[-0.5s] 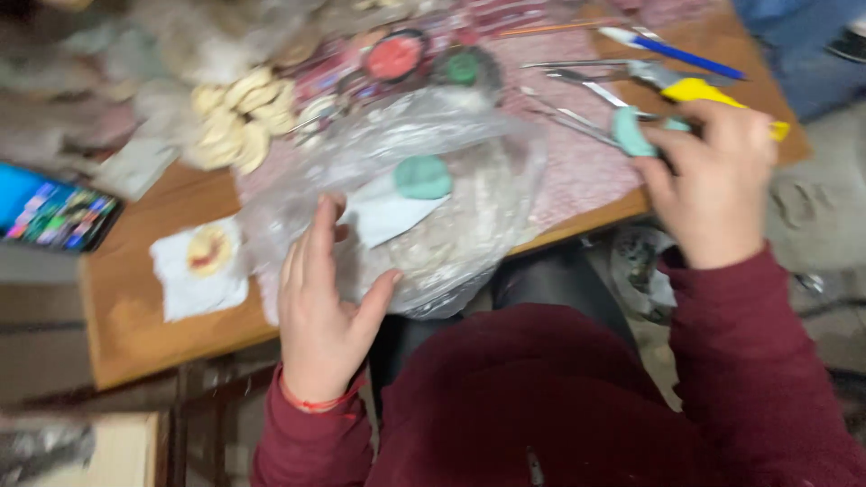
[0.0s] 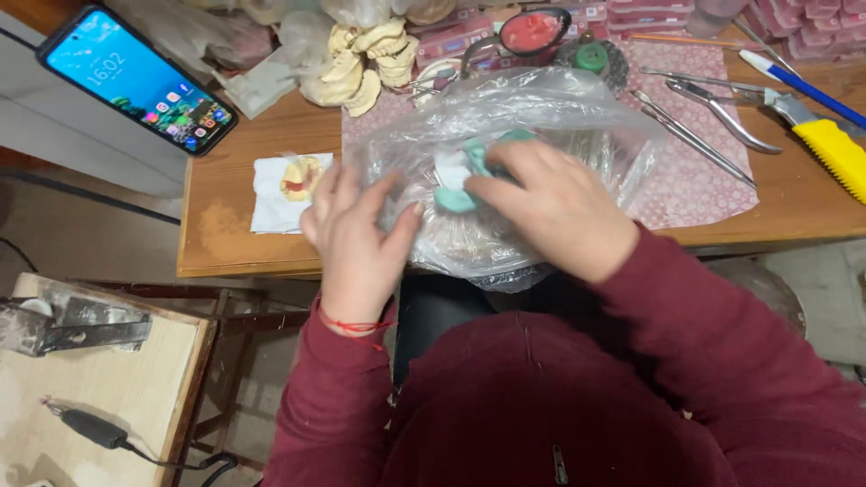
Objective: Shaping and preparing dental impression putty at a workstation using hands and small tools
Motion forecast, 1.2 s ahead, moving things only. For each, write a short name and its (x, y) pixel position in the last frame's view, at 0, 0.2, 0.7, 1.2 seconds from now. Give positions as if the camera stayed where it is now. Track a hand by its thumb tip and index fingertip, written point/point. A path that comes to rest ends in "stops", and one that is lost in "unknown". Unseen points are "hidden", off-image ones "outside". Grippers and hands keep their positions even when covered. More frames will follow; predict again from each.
horseshoe-shaped teal putty piece: (460, 189) (461, 164) (476, 169) (456, 161)
clear plastic bag: (498, 176) (489, 164) (493, 172) (428, 148)
rounded teal putty piece: (514, 142) (514, 142) (514, 142) (489, 156)
left hand: (418, 211)/(400, 176) (419, 205)/(364, 140) (502, 299)/(478, 252) (380, 221)/(398, 205)
right hand: (496, 203)/(480, 182) (486, 177)/(469, 153) (580, 253)/(595, 218) (501, 225)/(505, 187)

